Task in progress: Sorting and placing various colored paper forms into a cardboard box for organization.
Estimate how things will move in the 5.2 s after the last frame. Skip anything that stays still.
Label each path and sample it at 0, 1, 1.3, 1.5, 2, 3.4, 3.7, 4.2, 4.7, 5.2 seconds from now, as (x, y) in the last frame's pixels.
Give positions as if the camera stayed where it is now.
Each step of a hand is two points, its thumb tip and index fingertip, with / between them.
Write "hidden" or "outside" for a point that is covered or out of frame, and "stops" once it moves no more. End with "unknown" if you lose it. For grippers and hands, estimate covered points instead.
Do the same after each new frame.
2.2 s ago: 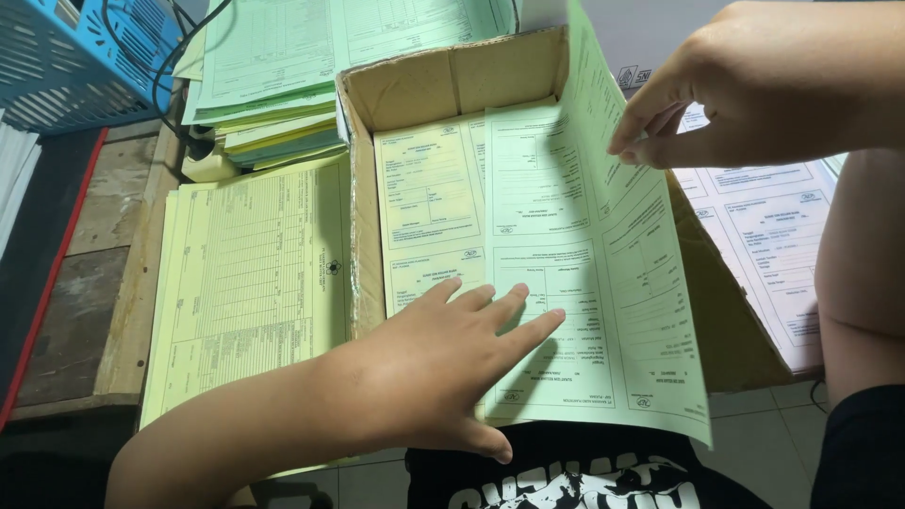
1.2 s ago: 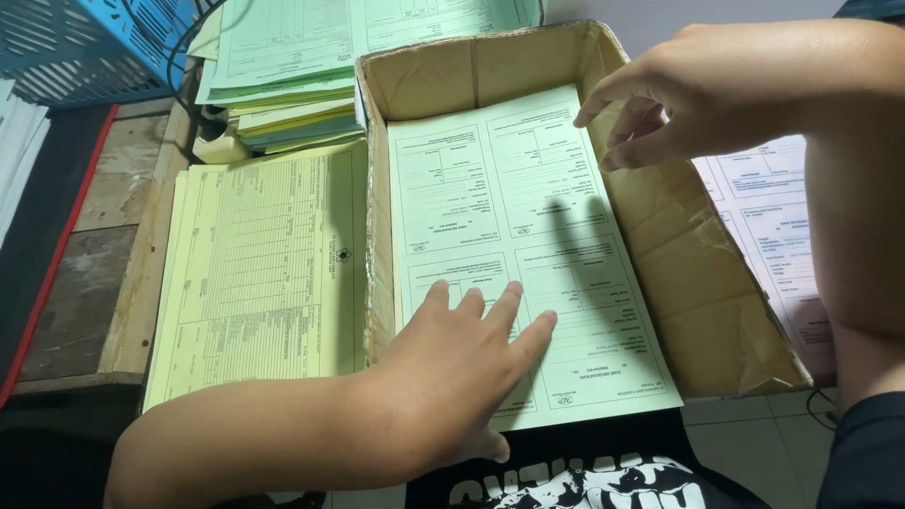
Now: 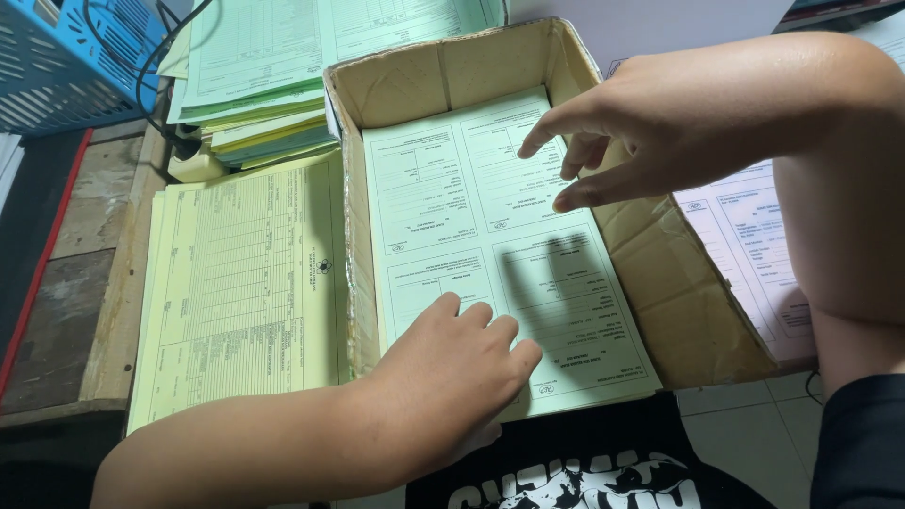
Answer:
white warehouse request form: hidden (878, 131) (878, 131) (878, 131) (878, 131) (802, 99) (589, 170) (504, 196) (497, 207) (497, 219)
left hand: (494, 430)/(496, 371) (485, 420)/(475, 306) (487, 413)/(470, 313) (491, 407)/(465, 318) (499, 413)/(472, 323) (530, 331)/(511, 251) (505, 225)/(505, 219) (408, 172)/(420, 179) (368, 182)/(383, 186) (370, 187)/(392, 198)

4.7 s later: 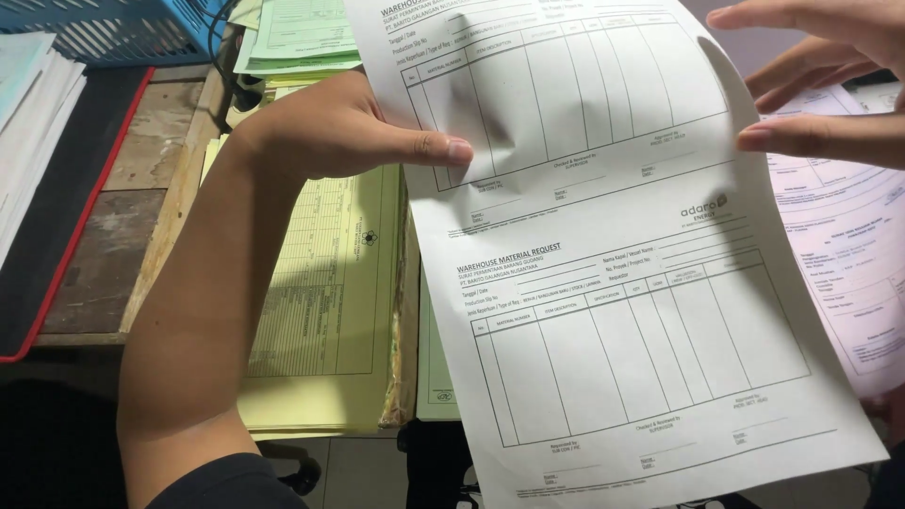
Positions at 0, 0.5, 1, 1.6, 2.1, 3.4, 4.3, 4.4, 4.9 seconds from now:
white warehouse request form: (594, 201) (594, 213) (593, 221) (591, 224) (589, 227) (583, 208) (552, 229) (541, 229) (539, 236)
left hand: (462, 157)/(469, 163) (466, 162)/(477, 177) (464, 165)/(480, 181) (465, 168)/(478, 183) (465, 170)/(482, 183) (457, 161)/(451, 171) (531, 371)/(548, 262) (527, 433)/(557, 320) (467, 427)/(550, 369)
right hand: (749, 147)/(710, 12) (744, 160)/(698, 42) (724, 179)/(679, 76) (714, 183)/(671, 88) (706, 177)/(665, 99) (677, 94)/(736, 50) (610, 172)/(610, 137) (608, 182)/(605, 141) (608, 179)/(586, 100)

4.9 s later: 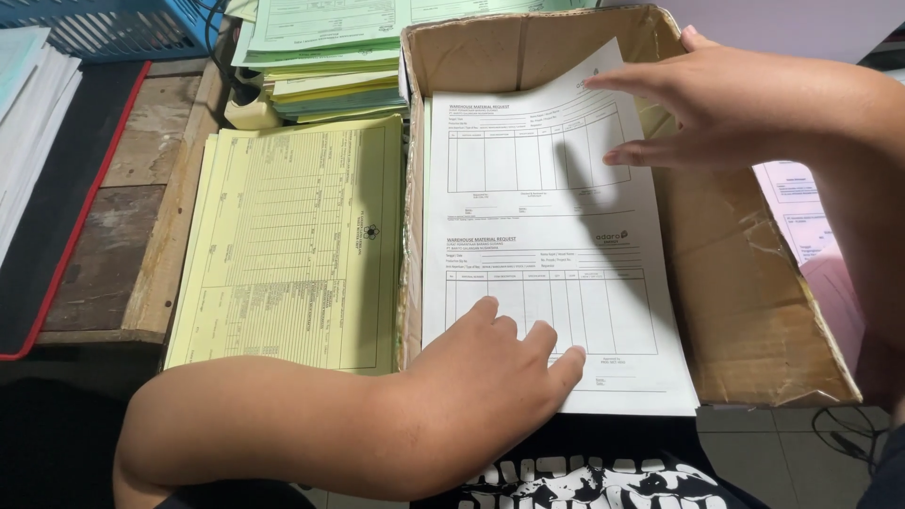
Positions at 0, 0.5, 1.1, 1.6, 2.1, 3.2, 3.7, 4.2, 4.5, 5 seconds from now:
pale pink four-panel form: (795, 202) (795, 202) (795, 202) (795, 202) (840, 217) (854, 223) (566, 202) (531, 230) (516, 221) (511, 236)
left hand: (471, 418)/(554, 360) (477, 429)/(576, 349) (511, 420)/(568, 344) (546, 377)/(555, 337) (903, 318)/(827, 279) (848, 159)/(894, 177) (453, 341)/(475, 248) (427, 384)/(448, 329) (442, 447)/(449, 330) (349, 455)/(341, 293)
right hand: (612, 167)/(588, 87) (649, 103)/(645, 17) (712, 150)/(690, 75) (811, 395)/(778, 280) (843, 370)/(808, 295) (902, 333)/outside (749, 324)/(674, 302) (661, 378)/(603, 341) (644, 407)/(591, 334) (638, 424)/(579, 310)

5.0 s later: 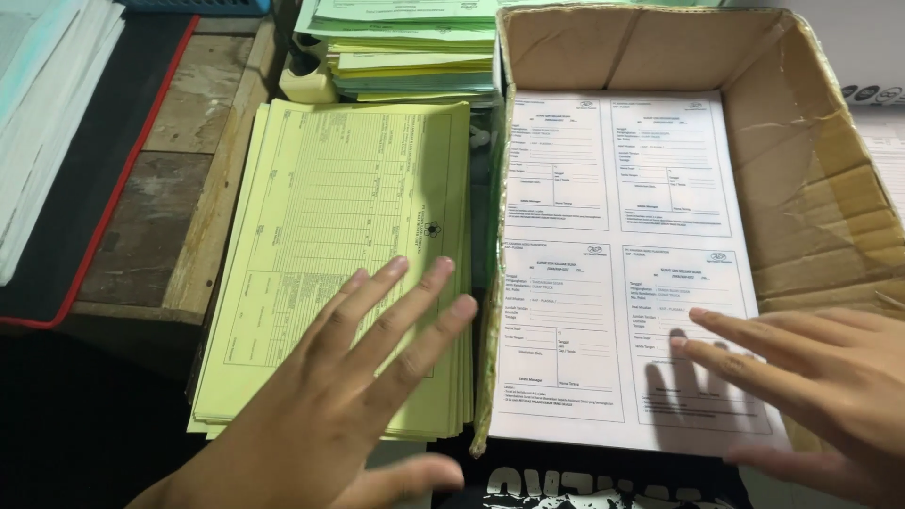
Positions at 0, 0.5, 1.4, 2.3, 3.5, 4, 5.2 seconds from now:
yellow table form: (346, 252) (328, 262) (523, 173) (620, 259) (614, 254) stops
green two-table form: (460, 7) (460, 7) (460, 7) (460, 7) (460, 7) outside (587, 176)
left hand: (460, 486)/(467, 307) (416, 405)/(392, 308) (521, 380)/(569, 251) (668, 409)/(658, 340) (538, 9)/outside (465, 20)/(476, 10) (754, 342)/(816, 279)
right hand: (729, 464)/(681, 337) (519, 344)/(497, 285) (739, 240)/outside (717, 226)/(698, 179) (736, 156)/(722, 74) (737, 165)/(718, 85) (805, 74)/(800, 52)

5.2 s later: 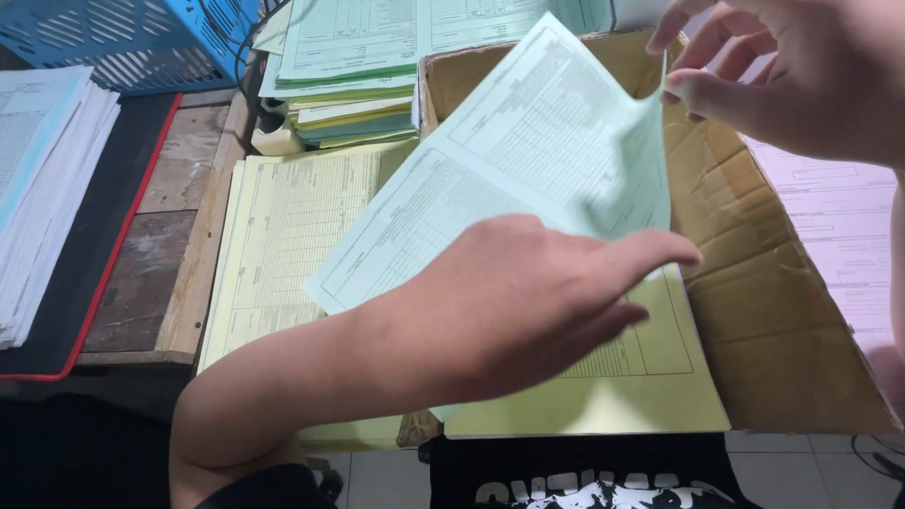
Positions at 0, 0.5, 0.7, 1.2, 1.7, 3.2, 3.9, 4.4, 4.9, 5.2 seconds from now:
green two-table form: (509, 191) (525, 238) (544, 253) (547, 258) (565, 252) (561, 242) stops
left hand: (641, 315)/(681, 254) (562, 441)/(587, 313) (589, 464)/(604, 347) (559, 420)/(556, 412) (562, 450)/(636, 396) (392, 129)/(409, 39) (420, 161)/(437, 74) (453, 65)/(400, 139) (434, 122)/(398, 118) (439, 118)/(404, 121)
right hand: (675, 83)/(669, 66) (668, 123)/(667, 65) (671, 125)/(695, 84) (673, 137)/(677, 106) (660, 138)/(655, 86) (728, 75)/(712, 80) (702, 91)/(699, 88) (688, 99)/(692, 91) (690, 99)/(704, 73) (691, 96)/(704, 71)

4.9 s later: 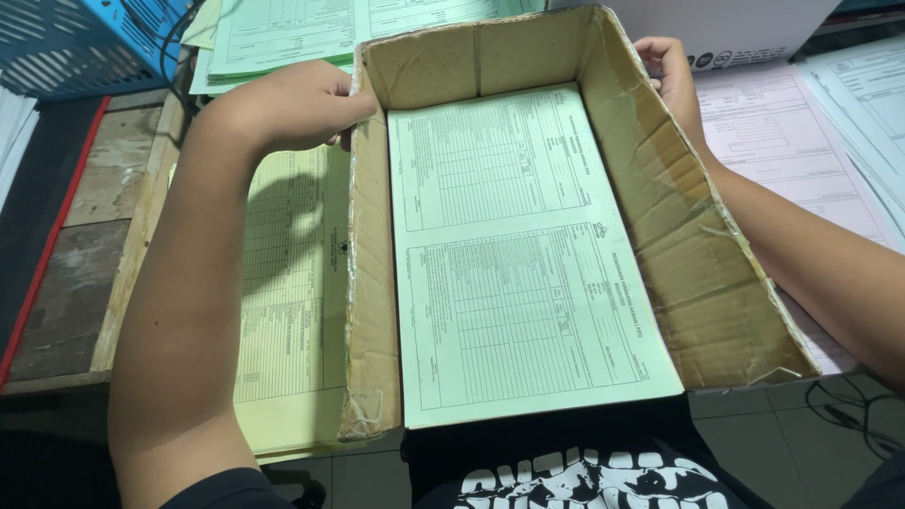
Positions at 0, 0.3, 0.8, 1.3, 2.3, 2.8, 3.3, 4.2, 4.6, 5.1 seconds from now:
green two-table form: (503, 229) (503, 229) (503, 229) (503, 229) (503, 229) (508, 226) (506, 156) (511, 222) stops
thick stack of mixed-color forms: (509, 253) (509, 253) (509, 253) (509, 253) (509, 253) (516, 251) (519, 218) (529, 271) (529, 264) (522, 251)
left hand: (361, 111)/(321, 108) (366, 107)/(328, 112) (364, 107)/(328, 107) (368, 103)/(331, 110) (504, 387)/(553, 301) (518, 400)/(558, 283) (492, 239)/(506, 171) (509, 317)/(515, 229) (507, 297)/(509, 215) (496, 333)/(520, 238)
right hand: (617, 79)/(629, 52) (618, 75)/(629, 51) (614, 78)/(625, 55) (612, 81)/(625, 74) (610, 85)/(621, 83) stops

